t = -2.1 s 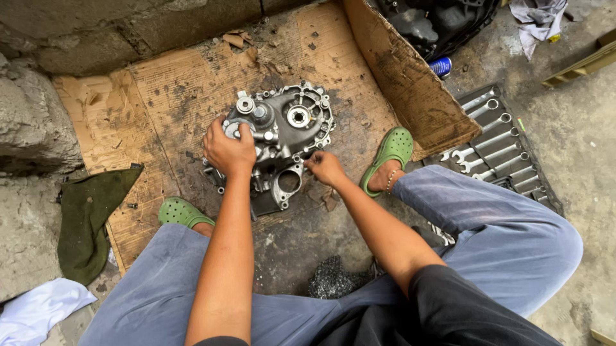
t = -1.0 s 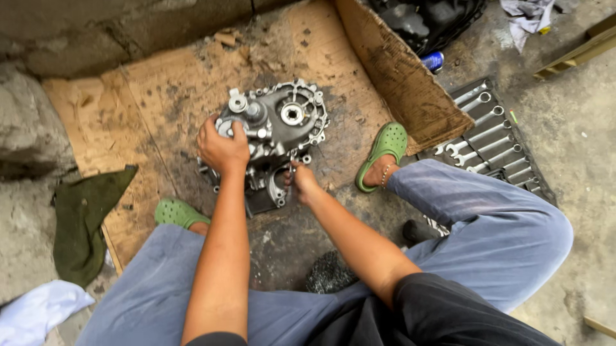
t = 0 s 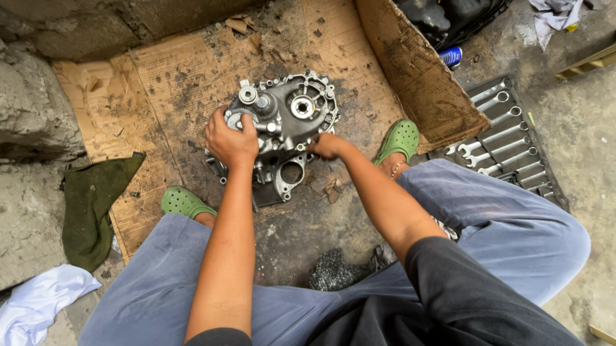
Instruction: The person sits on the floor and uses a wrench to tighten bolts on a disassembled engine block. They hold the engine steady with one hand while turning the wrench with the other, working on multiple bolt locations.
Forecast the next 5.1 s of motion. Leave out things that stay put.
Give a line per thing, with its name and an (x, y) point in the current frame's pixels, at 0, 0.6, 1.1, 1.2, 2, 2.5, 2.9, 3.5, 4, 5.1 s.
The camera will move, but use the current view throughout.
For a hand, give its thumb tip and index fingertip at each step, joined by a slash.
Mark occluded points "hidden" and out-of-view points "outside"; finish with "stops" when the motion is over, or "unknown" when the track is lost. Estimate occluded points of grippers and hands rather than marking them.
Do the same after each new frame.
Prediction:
silver combination wrench: (316, 145) (312, 167) (315, 140) (315, 140) (316, 164) (317, 139) (314, 142) (318, 145) (291, 165) (315, 140)
right hand: (299, 150)/(309, 155) (300, 142)/(298, 148) (301, 147)/(309, 150) (302, 148)/(310, 150) (301, 151)/(305, 157) (304, 148)/(315, 147) (300, 149)/(314, 148) (300, 151)/(320, 157) (296, 144)/(287, 145) (306, 147)/(315, 148)

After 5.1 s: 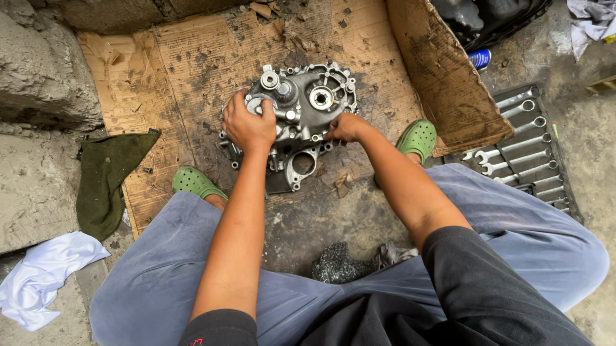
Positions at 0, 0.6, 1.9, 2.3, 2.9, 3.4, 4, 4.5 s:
silver combination wrench: (330, 133) (302, 154) (330, 158) (311, 152) (332, 139) (332, 140) (300, 157) (330, 152)
right hand: (320, 139)/(329, 141) (309, 129)/(300, 135) (310, 142)/(321, 151) (313, 132)/(306, 141) (317, 141)/(332, 146) (313, 141)/(328, 148) (312, 134)/(296, 146) (320, 143)/(327, 154)

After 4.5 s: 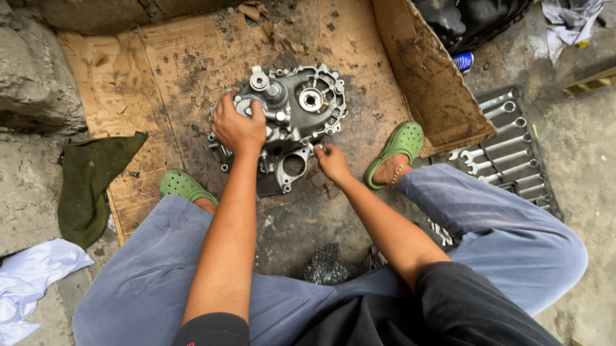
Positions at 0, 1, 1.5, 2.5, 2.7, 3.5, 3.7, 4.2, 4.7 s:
silver combination wrench: (321, 154) (321, 143) (320, 161) (321, 137) (321, 137) (308, 170) (322, 146) (321, 135) (294, 163)
right hand: (310, 144)/(317, 156) (311, 138)/(322, 137) (305, 140)/(307, 148) (310, 143)/(317, 142) (311, 144)/(319, 143) (301, 149)/(301, 151) (309, 143)/(317, 147) (309, 144)/(319, 137) (294, 143)/(293, 148)

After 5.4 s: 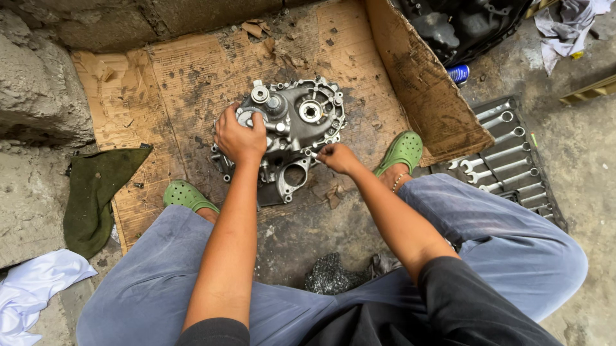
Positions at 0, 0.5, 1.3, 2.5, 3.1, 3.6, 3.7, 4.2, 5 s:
silver combination wrench: (322, 158) (321, 145) (303, 183) (293, 178) (320, 147) (290, 174) (293, 172) (319, 153) (290, 171)
right hand: (311, 156)/(316, 158) (311, 153)/(317, 149) (300, 163)/(299, 165) (295, 161)/(293, 161) (312, 154)/(317, 152) (295, 152)/(291, 151) (296, 143)/(293, 144) (308, 151)/(312, 150) (297, 151)/(292, 150)

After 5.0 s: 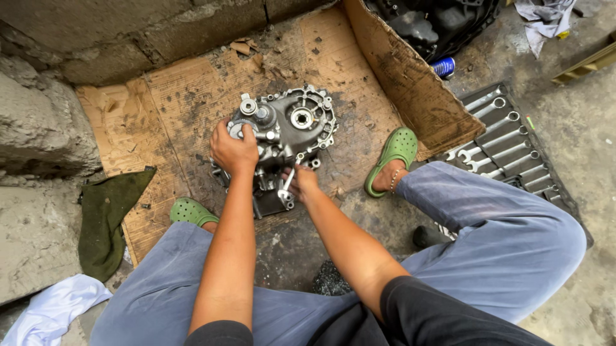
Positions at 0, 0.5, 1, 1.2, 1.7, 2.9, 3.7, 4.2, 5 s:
silver combination wrench: (290, 178) (319, 157) (316, 150) (316, 152) (285, 175) (313, 180) (317, 161) (314, 178) (317, 160)
right hand: (294, 158)/(289, 158) (307, 158)/(312, 159) (307, 158)/(314, 156) (305, 159)/(312, 159) (291, 158)/(287, 162) (297, 161)/(304, 168) (306, 160)/(312, 161) (299, 161)/(299, 166) (305, 158)/(313, 165)

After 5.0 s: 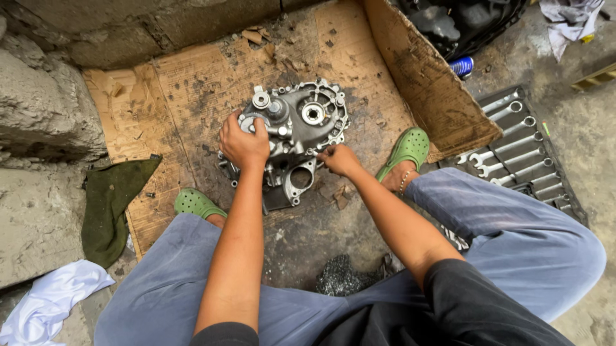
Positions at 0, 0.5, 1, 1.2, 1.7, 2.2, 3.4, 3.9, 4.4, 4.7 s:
silver combination wrench: (325, 157) (327, 154) (297, 171) (306, 176) (326, 148) (326, 172) (325, 150) (299, 175) (326, 165) (325, 151)
right hand: (313, 154)/(321, 161) (310, 153)/(325, 161) (303, 150)/(295, 156) (307, 153)/(302, 157) (314, 152)/(325, 155) (309, 156)/(307, 163) (314, 155)/(324, 160) (302, 157)/(299, 160) (314, 157)/(316, 166) (312, 154)/(324, 159)

